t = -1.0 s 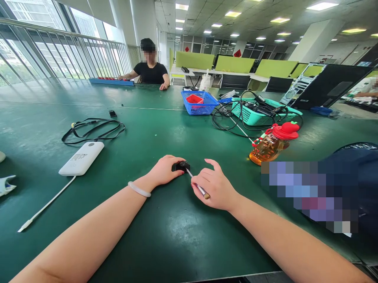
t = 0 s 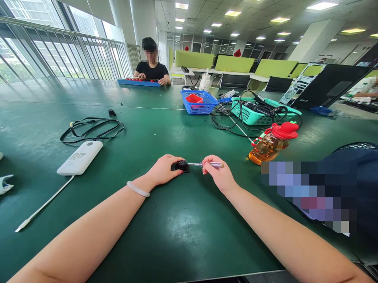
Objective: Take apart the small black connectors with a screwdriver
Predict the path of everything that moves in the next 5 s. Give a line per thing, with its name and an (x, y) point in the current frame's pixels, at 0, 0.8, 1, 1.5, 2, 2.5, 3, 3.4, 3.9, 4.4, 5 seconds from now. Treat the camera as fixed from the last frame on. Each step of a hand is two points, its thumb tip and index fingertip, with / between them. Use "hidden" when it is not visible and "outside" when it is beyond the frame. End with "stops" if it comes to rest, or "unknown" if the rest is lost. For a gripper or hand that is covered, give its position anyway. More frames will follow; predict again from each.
slim screwdriver: (207, 164) (206, 162) (206, 162) (205, 163) (217, 161) (204, 175) (208, 166) (205, 177) (199, 179) (205, 171) (224, 161)
small black connector: (181, 166) (183, 171) (184, 171) (184, 173) (182, 169) stops
left hand: (182, 171)/(185, 161) (184, 176)/(189, 166) (185, 177)/(189, 167) (187, 179)/(192, 169) (184, 173)/(187, 163) (184, 175)/(188, 164) (184, 176)/(188, 164) (185, 178)/(189, 164) (186, 176)/(188, 164) (185, 173)/(188, 162) (174, 163)/(178, 157)
right hand: (201, 163)/(203, 166) (205, 157)/(203, 160) (205, 157)/(203, 160) (204, 157)/(203, 163) (213, 156)/(212, 163) (199, 175)/(199, 180) (202, 163)/(202, 169) (200, 174)/(200, 179) (193, 179)/(194, 182) (199, 170)/(199, 174) (222, 154)/(221, 165)

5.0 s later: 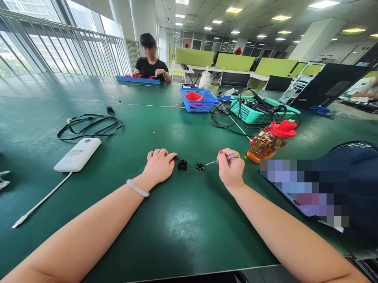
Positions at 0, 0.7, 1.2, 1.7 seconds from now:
slim screwdriver: (223, 159) (208, 162) (214, 159) (215, 160)
small black connector: (182, 165) (184, 164) (188, 170) (190, 174)
left hand: (173, 160)/(177, 155) (188, 173)/(190, 158) (192, 178)/(195, 161) (195, 179)/(195, 172)
right hand: (220, 152)/(220, 163) (205, 160)/(203, 166) (214, 154)/(211, 161) (214, 155)/(211, 160)

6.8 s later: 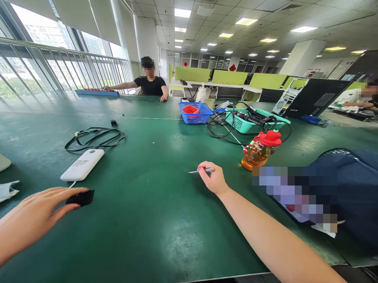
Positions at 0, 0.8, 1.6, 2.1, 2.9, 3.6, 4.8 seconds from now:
slim screwdriver: (202, 171) (198, 168) (191, 182) (191, 181) (191, 180) (193, 179) (203, 167)
small black connector: hidden (179, 166) (180, 166) (180, 166) (179, 165) (179, 165) (183, 173)
right hand: (200, 167)/(198, 173) (195, 171)/(192, 170) (188, 183)/(185, 184) (188, 182)/(186, 183) (189, 181)/(187, 182) (191, 180)/(188, 181) (202, 162)/(199, 167)

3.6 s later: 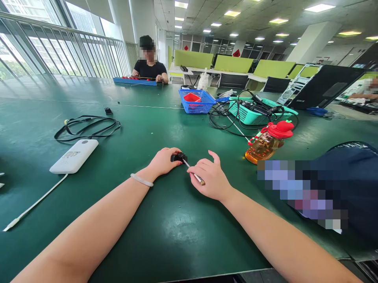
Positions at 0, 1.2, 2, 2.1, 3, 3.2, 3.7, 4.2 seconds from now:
slim screwdriver: (194, 173) (206, 160) (205, 162) (205, 163) (207, 165) (206, 165) (207, 169) (202, 172)
small black connector: (179, 157) (183, 166) (187, 175) (187, 175) (185, 167) stops
left hand: (181, 162)/(182, 154) (184, 171)/(188, 163) (187, 182)/(192, 173) (188, 182)/(192, 173) (186, 174)/(189, 163) (184, 173)/(190, 163) (185, 174)/(190, 164) (187, 176)/(190, 164)
right hand: (192, 173)/(189, 174) (204, 155)/(201, 159) (204, 152)/(203, 162) (205, 152)/(205, 162) (203, 160)/(201, 168) (203, 160)/(201, 168) (202, 164)/(202, 175) (196, 169)/(196, 176)

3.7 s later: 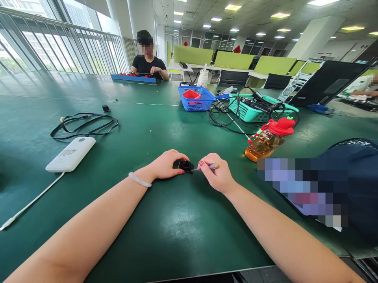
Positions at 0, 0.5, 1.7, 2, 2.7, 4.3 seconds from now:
slim screwdriver: (206, 167) (200, 170) (225, 161) (217, 161) (224, 158) (213, 164)
small black connector: (184, 165) (183, 166) (186, 168) (186, 168) (197, 174) (52, 198)
left hand: (183, 172)/(189, 162) (185, 174)/(189, 162) (178, 161)/(182, 154) (178, 160)/(180, 157) (203, 181)/(202, 166) (34, 192)/(47, 181)
right hand: (200, 162)/(201, 173) (194, 167)/(194, 174) (222, 139)/(224, 157) (220, 141)/(218, 158) (224, 140)/(222, 158) (212, 147)/(214, 163)

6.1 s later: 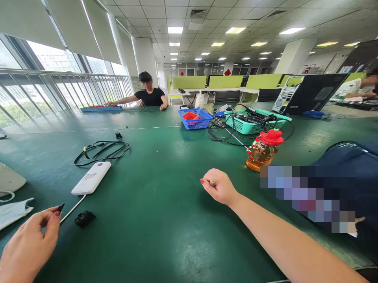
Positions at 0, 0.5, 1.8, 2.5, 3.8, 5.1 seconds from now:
small black connector: (85, 219) (83, 218) (85, 215) (86, 218) (192, 179) (188, 179)
right hand: (201, 179)/(212, 189) (200, 180)/(211, 189) (200, 181)/(208, 190) (200, 182)/(208, 191) (202, 180)/(209, 189) (198, 187)/(200, 187)

